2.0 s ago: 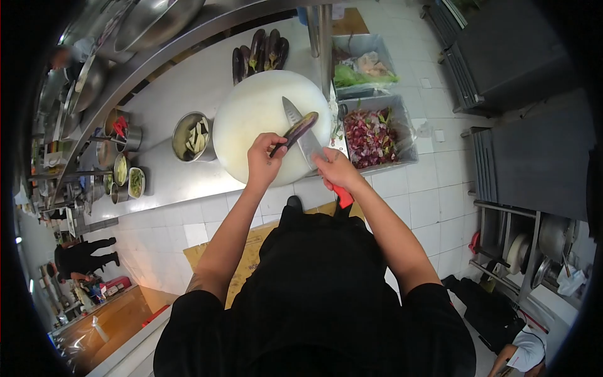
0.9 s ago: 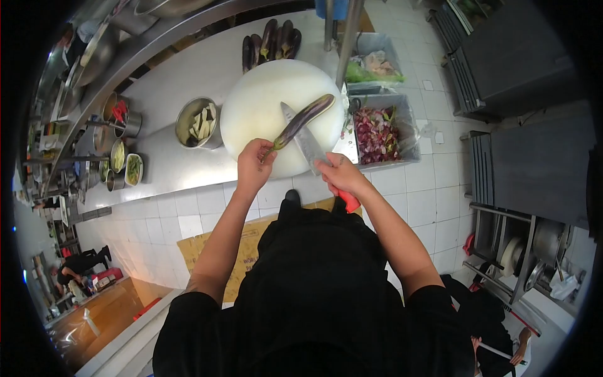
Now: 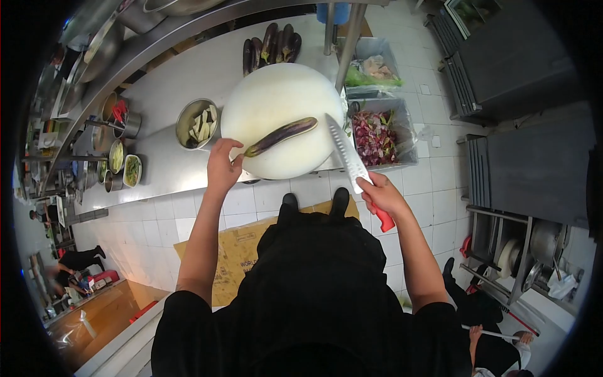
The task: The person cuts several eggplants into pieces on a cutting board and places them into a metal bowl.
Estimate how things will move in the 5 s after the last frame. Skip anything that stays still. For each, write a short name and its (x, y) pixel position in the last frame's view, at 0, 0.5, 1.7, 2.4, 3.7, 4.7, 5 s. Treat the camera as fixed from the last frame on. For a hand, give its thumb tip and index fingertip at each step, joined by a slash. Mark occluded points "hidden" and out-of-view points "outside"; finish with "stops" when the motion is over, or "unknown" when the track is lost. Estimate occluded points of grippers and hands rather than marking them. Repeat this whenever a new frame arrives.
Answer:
red-handled kitchen knife: (356, 170) (346, 173) (330, 145) (327, 148) (314, 170) (335, 135) (318, 148)
long slender purple eggplant: (279, 136) (291, 143) (303, 133) (302, 131) (303, 121) (280, 133) (280, 131)
left hand: (240, 156)/(241, 146) (300, 146)/(300, 134) (311, 132)/(307, 123) (298, 139)/(295, 128) (273, 150)/(269, 147) (284, 144)/(284, 123) (280, 144)/(285, 133)
right hand: (356, 180)/(355, 186) (348, 183)/(346, 189) (328, 151)/(331, 160) (325, 154)/(327, 163) (314, 177)/(320, 186) (346, 158)/(351, 155) (336, 170)/(339, 162)

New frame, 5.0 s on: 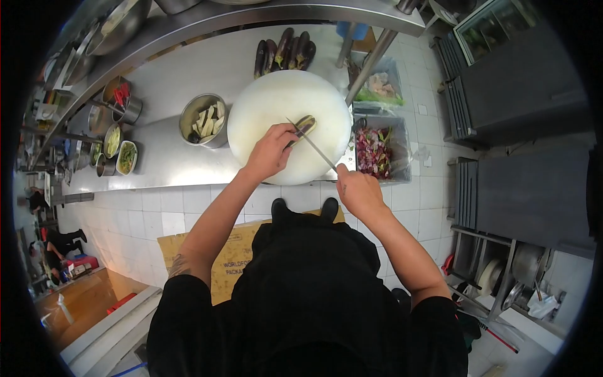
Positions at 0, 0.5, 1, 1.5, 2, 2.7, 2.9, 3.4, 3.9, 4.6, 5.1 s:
red-handled kitchen knife: (326, 159) (316, 152) (312, 169) (301, 160) (297, 177) (290, 175) (302, 186) (358, 193) (351, 192) (343, 187) (316, 179)
long slender purple eggplant: (290, 138) (289, 136) (283, 139) (274, 147) (273, 151) hidden hidden hidden hidden hidden hidden
handful of eggplant pieces: hidden hidden hidden hidden hidden (271, 144) (271, 144) (280, 151) (279, 150) (263, 118) hidden
left hand: (288, 150)/(295, 140) (287, 150)/(294, 138) (274, 157)/(277, 150) (272, 161)/(275, 151) (264, 168)/(266, 163) (259, 175)/(258, 171) (286, 171)/(283, 163) (276, 150)/(271, 133) (283, 160)/(271, 135) (266, 128)/(264, 108) (296, 139)/(282, 115)
right hand: (342, 182)/(344, 175) (329, 166)/(330, 162) (330, 189)/(331, 184) (317, 176)/(317, 171) (316, 197)/(317, 190) (307, 189)/(310, 186) (315, 198)/(319, 194) (364, 209)/(370, 217) (358, 206)/(364, 213) (347, 194)/(348, 204) (315, 183)/(318, 193)

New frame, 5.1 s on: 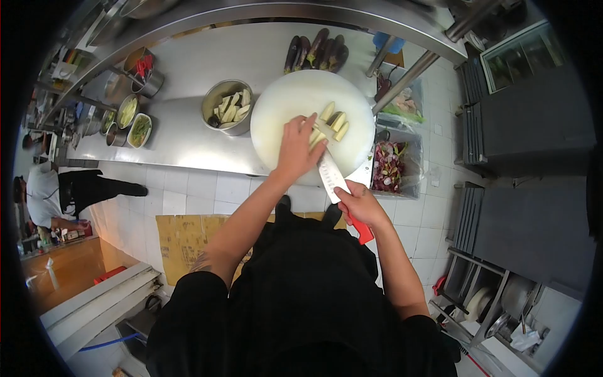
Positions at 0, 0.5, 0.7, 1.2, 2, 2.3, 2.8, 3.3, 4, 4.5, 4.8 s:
red-handled kitchen knife: (335, 184) (357, 178) (366, 189) (333, 172) (314, 206) (355, 191) (373, 194) (372, 196) (369, 184) (365, 199) (364, 195)
short plump dark eggplant: (336, 50) (336, 50) (336, 50) (336, 50) (336, 50) (336, 50) hidden hidden (332, 151) stops
handful of eggplant pieces: (335, 121) (335, 121) (338, 123) (313, 118) hidden hidden hidden hidden hidden hidden hidden
left hand: (322, 141)/(312, 114) (268, 100)/(260, 83) (337, 121)/(331, 100) (315, 123)/(311, 95) (231, 96)/(226, 79) (252, 111)/(251, 96) (312, 54)/(313, 50) (335, 49)/(335, 45) (327, 159)/(333, 148) stops
right hand: (335, 188)/(335, 198) (357, 191)/(353, 196) (367, 201)/(363, 206) (331, 176)/(332, 184) (323, 214)/(333, 224) (365, 204)/(371, 214) (378, 208)/(381, 220) (376, 211)/(376, 221) (370, 197)/(366, 200) (369, 215)/(364, 219) (367, 207)/(363, 212)

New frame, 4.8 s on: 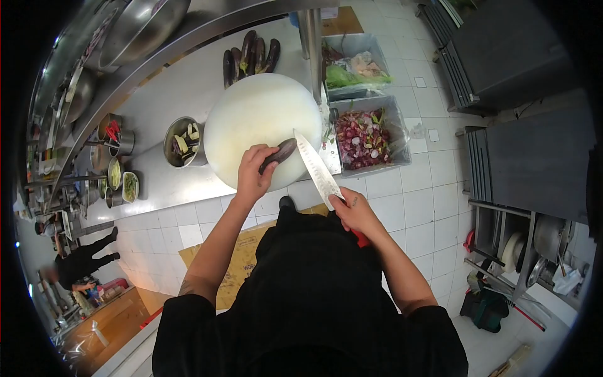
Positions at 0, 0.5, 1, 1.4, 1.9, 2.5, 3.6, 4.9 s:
red-handled kitchen knife: (326, 185) (315, 141) (309, 155) (301, 167) (298, 177) (320, 194) (332, 195) (306, 155)
short plump dark eggplant: (279, 155) (290, 141) (287, 139) (285, 139) (281, 138) (275, 144) (284, 157) (285, 139)
left hand: (274, 164)/(275, 150) (289, 149)/(286, 138) (285, 145)/(280, 136) (275, 151)/(273, 144) (265, 160)/(261, 154) (250, 168)/(246, 161) (282, 166)/(281, 151) (277, 150)/(274, 141)
right hand: (330, 197)/(331, 202) (313, 149)/(315, 156) (308, 161)/(309, 167) (300, 175)/(303, 182) (297, 183)/(303, 191) (327, 203)/(330, 209) (335, 208)/(336, 215) (305, 162)/(308, 170)

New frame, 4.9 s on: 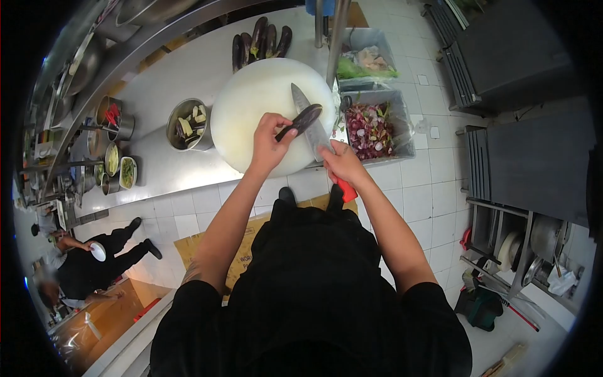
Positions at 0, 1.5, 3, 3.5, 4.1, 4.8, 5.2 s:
red-handled kitchen knife: (319, 139) (308, 165) (309, 153) (306, 154) (299, 154) (296, 173) (288, 168)
short plump dark eggplant: (301, 122) (299, 126) (275, 130) (273, 131) (261, 143) (261, 140) hidden
left hand: (290, 133)/(288, 124) (268, 144)/(266, 141) (273, 147)/(268, 136) (271, 146)/(270, 138) (256, 163)/(250, 155) (257, 163)/(254, 160) (252, 174)/(247, 169)
right hand: (319, 147)/(321, 156) (307, 174)/(315, 183) (326, 174)/(333, 174) (329, 177)/(333, 173) (320, 176)/(324, 172) (316, 191)/(318, 185) (307, 179)/(311, 176)

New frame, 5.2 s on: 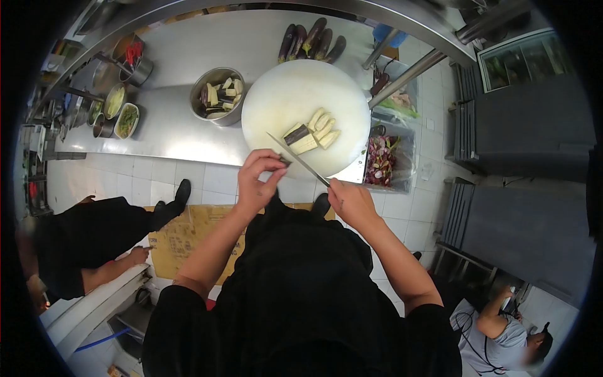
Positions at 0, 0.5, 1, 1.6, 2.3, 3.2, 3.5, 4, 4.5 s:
red-handled kitchen knife: (317, 175) (368, 203) (358, 195) (344, 190) (343, 173) (362, 190) (361, 193) (367, 175) (359, 188)
long curved purple eggplant: (315, 34) (315, 34) (315, 34) (315, 34) (315, 34) hidden hidden (324, 136) (325, 139)
handful of eggplant pieces: (300, 139) (310, 138) (313, 110) hidden hidden hidden hidden hidden hidden
handful of eggplant pieces: (324, 128) (324, 128) (324, 128) (329, 140) (223, 91) hidden hidden hidden hidden
left hand: (283, 171)/(281, 165) (309, 151)/(300, 103) (313, 119)/(317, 96) (330, 154)/(344, 133) (214, 105)/(206, 82) (322, 35)/(318, 29) (306, 29)/(307, 27) (310, 148)/(320, 128) (318, 146)/(324, 134)
right hand: (332, 191)/(336, 190) (372, 218)/(373, 229) (363, 207)/(360, 215) (346, 199)/(343, 206) (350, 190)/(354, 199) (362, 209)/(366, 215) (361, 214)/(365, 219) (368, 189)/(365, 190) (358, 205)/(354, 207)

